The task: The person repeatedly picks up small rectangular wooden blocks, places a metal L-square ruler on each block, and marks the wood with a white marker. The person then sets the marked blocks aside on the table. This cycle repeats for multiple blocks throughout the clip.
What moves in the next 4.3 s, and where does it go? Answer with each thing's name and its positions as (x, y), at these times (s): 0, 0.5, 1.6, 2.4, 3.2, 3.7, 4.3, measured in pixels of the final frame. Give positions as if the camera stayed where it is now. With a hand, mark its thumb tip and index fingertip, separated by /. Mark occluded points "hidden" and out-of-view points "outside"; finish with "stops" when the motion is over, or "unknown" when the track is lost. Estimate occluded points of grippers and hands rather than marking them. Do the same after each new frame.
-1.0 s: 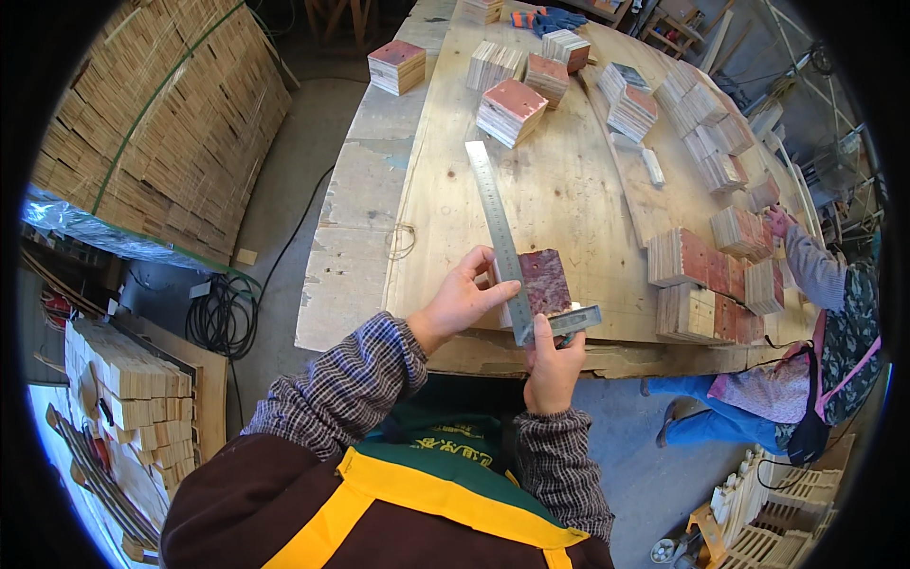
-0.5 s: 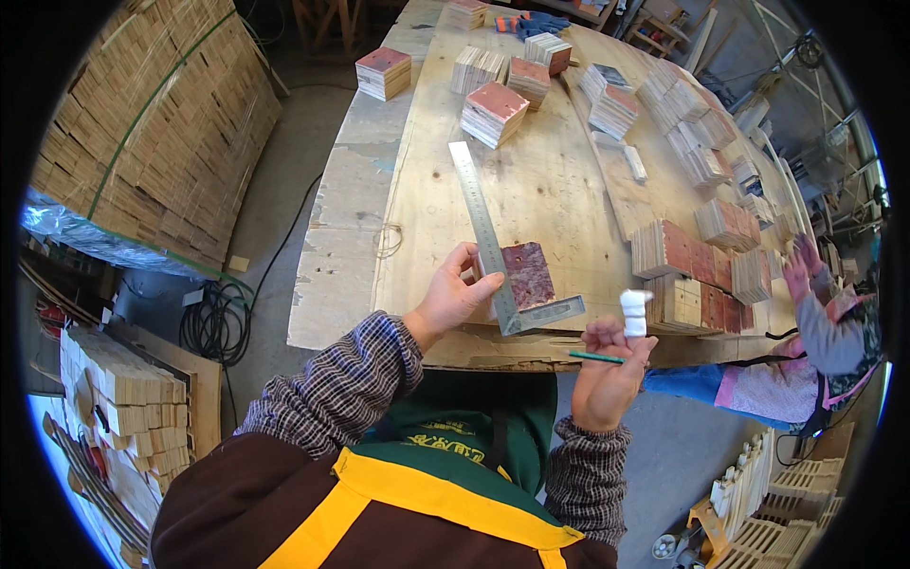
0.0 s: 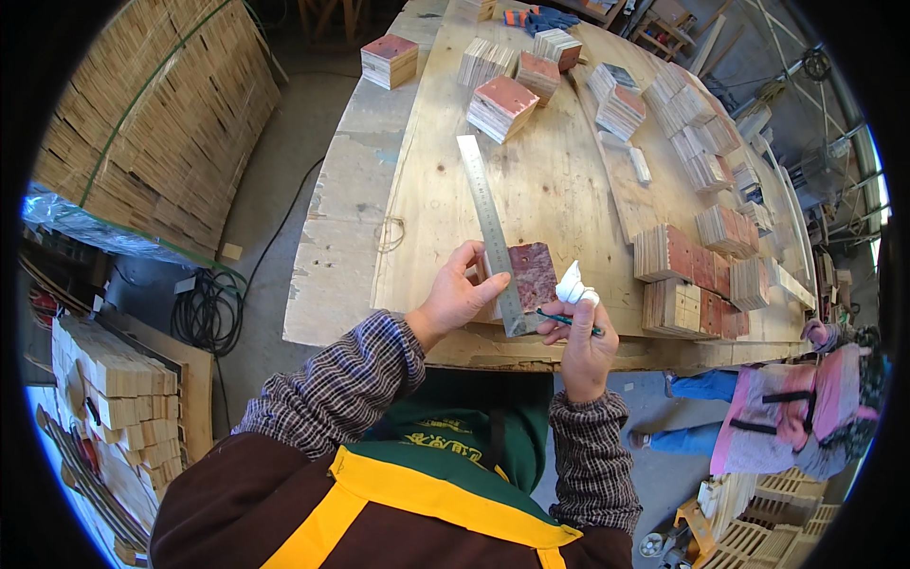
green pencil: (570, 321) (565, 316) (558, 275) (555, 267) (546, 271) (577, 205) hidden
left hand: (507, 277)/(498, 254) (507, 282)/(496, 254) (507, 283)/(497, 256) (505, 282)/(497, 257) (504, 283)/(497, 258) (504, 283)/(497, 257) (501, 277)/(472, 231)
right hand: (589, 299)/(560, 299) (573, 290)/(551, 295) (558, 247)/(540, 254) (550, 237)/(534, 249) (541, 235)/(531, 259) (565, 185)/(550, 180) (593, 309)/(603, 299)

